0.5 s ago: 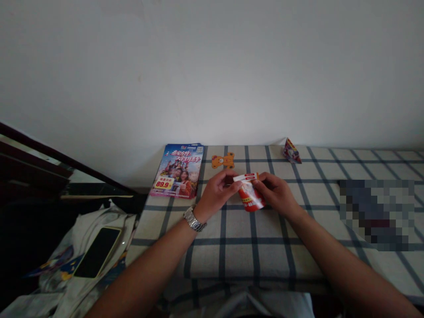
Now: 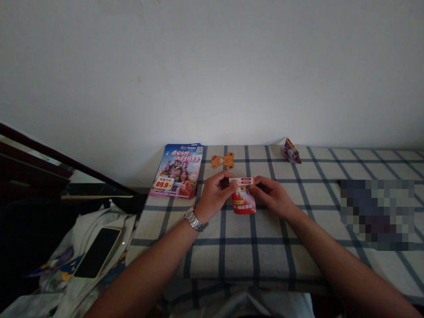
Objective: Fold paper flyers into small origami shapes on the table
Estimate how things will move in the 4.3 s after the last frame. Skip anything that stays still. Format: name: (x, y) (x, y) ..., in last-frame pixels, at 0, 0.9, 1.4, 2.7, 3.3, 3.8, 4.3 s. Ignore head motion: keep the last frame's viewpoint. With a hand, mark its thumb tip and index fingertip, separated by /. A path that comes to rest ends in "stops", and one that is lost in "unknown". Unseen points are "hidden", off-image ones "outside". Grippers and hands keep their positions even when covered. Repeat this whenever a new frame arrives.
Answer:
red and white paper flyer: (243, 195) (247, 195) (249, 197) (248, 197) (242, 194) (241, 194) (240, 180)
left hand: (240, 182)/(237, 184) (241, 183)/(237, 180) (238, 182)/(235, 179) (238, 179)/(236, 181) (237, 180)/(234, 175) (238, 179)/(239, 177) (234, 175)/(230, 168)
right hand: (249, 188)/(250, 193) (253, 182)/(251, 185) (253, 183)/(252, 184) (253, 183)/(251, 186) (257, 180)/(249, 184) (252, 182)/(250, 182) (257, 177)/(258, 178)

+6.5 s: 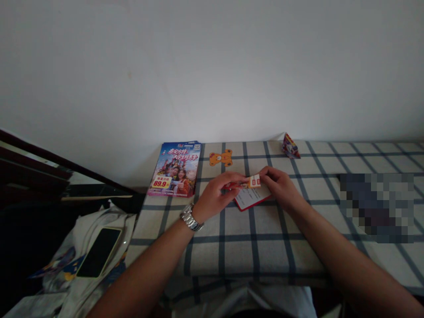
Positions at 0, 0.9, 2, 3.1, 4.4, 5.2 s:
red and white paper flyer: (250, 192) (247, 188) (241, 188) (240, 193) stops
left hand: (242, 189)/(249, 181) (239, 188)/(247, 188) (242, 183)/(236, 181) (238, 179)/(235, 180) stops
right hand: (257, 175)/(260, 181) (253, 178)/(249, 178) (251, 178)/(251, 179) (249, 182)/(247, 186) stops

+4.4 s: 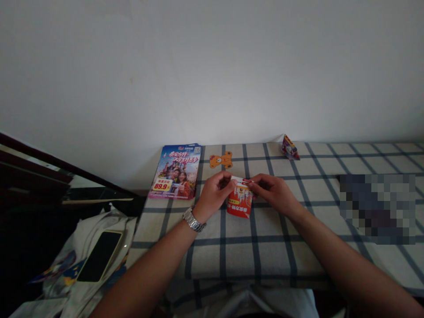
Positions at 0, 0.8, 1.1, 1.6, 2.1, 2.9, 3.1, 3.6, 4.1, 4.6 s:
left hand: (240, 181)/(235, 183) (240, 182)/(234, 182) (240, 182)/(235, 182) (239, 183)/(240, 176) (239, 183)/(240, 180) (239, 183)/(241, 182) (239, 184)/(242, 182) (240, 185)/(242, 184) (240, 183)/(241, 176) (237, 179)/(236, 184)

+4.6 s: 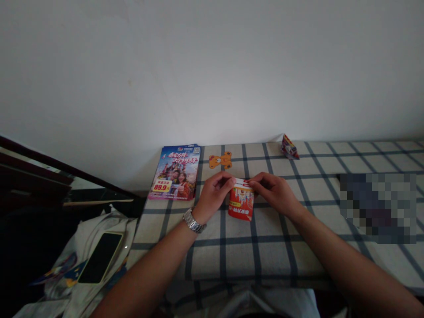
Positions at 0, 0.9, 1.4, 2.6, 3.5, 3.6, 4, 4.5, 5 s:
red and white paper flyer: (242, 199) (240, 199) (241, 198) (241, 200) (241, 195) (240, 195) (242, 194) (243, 188) (244, 189)
right hand: (250, 183)/(249, 187) (249, 184)/(248, 187) (250, 183)/(249, 186) (251, 184)/(251, 187) (253, 180)/(252, 184) (253, 180)/(252, 184) (253, 180)/(252, 183) (257, 174)/(256, 178) (256, 176)/(255, 178)

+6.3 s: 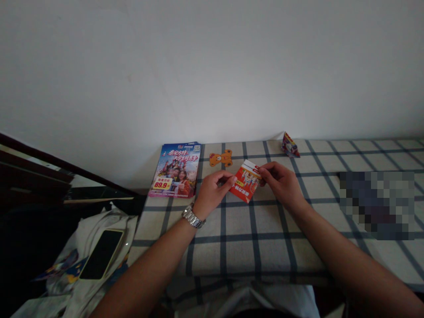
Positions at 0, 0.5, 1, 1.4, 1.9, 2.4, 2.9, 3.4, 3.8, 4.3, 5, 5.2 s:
left hand: (238, 178)/(236, 181) (236, 177)/(235, 180) (235, 177)/(234, 181) (234, 178)/(234, 182) (232, 177)/(234, 174) (236, 186)/(245, 184) (240, 192)/(246, 187) (237, 187)/(242, 177) (239, 189)/(241, 176) (242, 196)/(251, 183) (241, 196)/(251, 187) (241, 196)/(251, 187)
right hand: (260, 170)/(260, 173) (263, 167)/(263, 170) (264, 167)/(263, 170) (262, 168)/(261, 171) (260, 168)/(259, 171) (256, 175)/(255, 175) (255, 177)/(250, 171) (253, 181)/(249, 178) (249, 187)/(247, 190) (253, 180)/(252, 180) stops

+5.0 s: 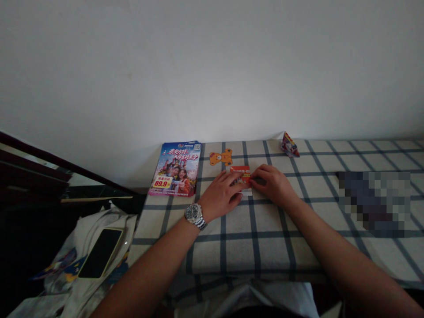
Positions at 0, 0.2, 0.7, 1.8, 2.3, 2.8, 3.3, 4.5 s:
right hand: (251, 180)/(252, 181) (252, 180)/(251, 180) (252, 176)/(251, 176) (251, 166)/(252, 168) (252, 169)/(251, 168) (252, 172)/(252, 173) (251, 174)/(252, 174) (253, 189)/(247, 178)

